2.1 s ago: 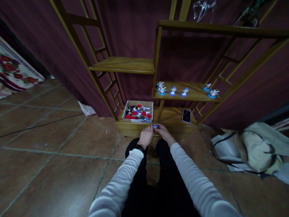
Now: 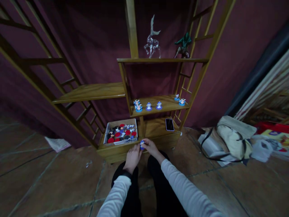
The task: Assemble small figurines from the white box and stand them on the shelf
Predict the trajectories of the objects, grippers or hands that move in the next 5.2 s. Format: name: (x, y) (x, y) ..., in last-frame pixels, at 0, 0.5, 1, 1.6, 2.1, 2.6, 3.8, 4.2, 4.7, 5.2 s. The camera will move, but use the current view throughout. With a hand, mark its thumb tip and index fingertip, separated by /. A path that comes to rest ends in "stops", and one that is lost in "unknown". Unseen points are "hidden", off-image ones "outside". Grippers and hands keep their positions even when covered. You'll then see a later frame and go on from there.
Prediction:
white and purple figurine on a purple base: (142, 145) (143, 145) (142, 146) (143, 146) (142, 147) (154, 132) (168, 103) (169, 104) (174, 102) (175, 102)
right hand: (142, 145)/(142, 142) (142, 148)/(142, 143) (141, 148)/(141, 144) (142, 149)/(142, 145) (141, 147)/(142, 144) (154, 133)/(155, 130) (167, 105)/(168, 102) (168, 105)/(168, 103) (174, 104)/(173, 99) (176, 102)/(174, 100)

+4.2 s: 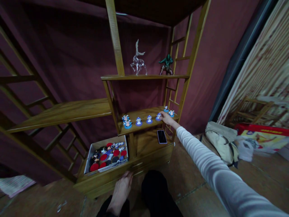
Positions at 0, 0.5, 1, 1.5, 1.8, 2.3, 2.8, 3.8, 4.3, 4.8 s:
white and purple figurine on a purple base: (159, 116) (164, 114) (165, 114) (165, 118) stops
round purple figurine base: hidden hidden hidden hidden hidden hidden hidden (109, 149) (96, 157) (96, 158)
left hand: (131, 177)/(134, 174) (132, 176)/(135, 174) (132, 176)/(135, 175) (132, 176)/(134, 175) (112, 169)/(113, 167) (89, 162)/(88, 160) (81, 160)/(81, 158) (97, 155)/(98, 154) (97, 157)/(95, 155) (96, 157)/(94, 155)
right hand: (159, 118)/(158, 116) (164, 116)/(163, 111) (166, 115)/(164, 113) (163, 115)/(160, 112) (134, 153)/(130, 153) (119, 152)/(117, 153) (111, 151)/(110, 150) (108, 151)/(108, 147) (117, 145)/(115, 144) (119, 148)/(118, 146)

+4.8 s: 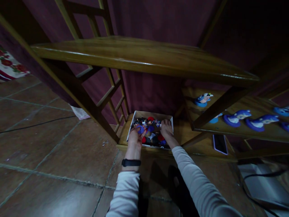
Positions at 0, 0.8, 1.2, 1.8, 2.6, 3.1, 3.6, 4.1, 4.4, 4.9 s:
round purple figurine base: (141, 130) (152, 131) (153, 130) (153, 128) (153, 127) (153, 127) (152, 127) stops
left hand: (141, 128)/(139, 125) (151, 128)/(152, 125) unknown
right hand: (162, 126)/(161, 123) (157, 130)/(154, 126) (156, 131)/(153, 128) (157, 128)/(156, 126) (158, 127)/(156, 124) (158, 127)/(157, 124) (157, 128)/(155, 124) (158, 127)/(157, 124) (159, 128)/(158, 125) (160, 130)/(157, 125)

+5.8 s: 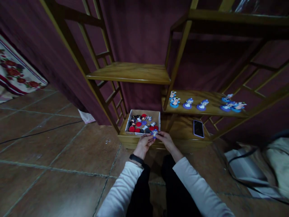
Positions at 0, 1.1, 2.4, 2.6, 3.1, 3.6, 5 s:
small white and purple duck figurine: (155, 133) (156, 142) (158, 143) (158, 143) (158, 143) (159, 144) (161, 144)
round purple figurine base: (154, 138) (157, 148) (157, 148) (158, 148) (157, 147) (157, 148) (160, 147)
left hand: (154, 136)/(151, 134) (157, 147)/(155, 145) (161, 149)/(159, 145) (162, 149)/(160, 145) (159, 149)/(159, 143) (158, 149)/(159, 142) (159, 151)/(160, 145)
right hand: (156, 136)/(155, 134) (159, 146)/(159, 143) (159, 147)/(159, 145) (160, 147)/(160, 145) (160, 147)/(161, 144) (161, 148)/(161, 142) (163, 147)/(162, 141)

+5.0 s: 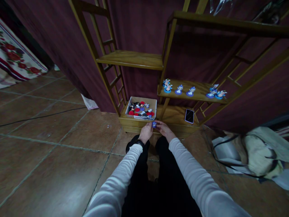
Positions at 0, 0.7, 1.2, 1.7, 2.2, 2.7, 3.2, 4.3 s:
small white and purple duck figurine: (154, 124) (151, 121) (151, 119) (151, 118) (151, 119) (151, 118) (152, 120) (152, 121)
left hand: (152, 128)/(154, 124) (152, 125)/(151, 124) (153, 125)/(150, 123) (152, 124)/(151, 123) (150, 122)/(151, 123) (150, 123)/(149, 122) (153, 124)/(151, 121) (152, 125)/(150, 121)

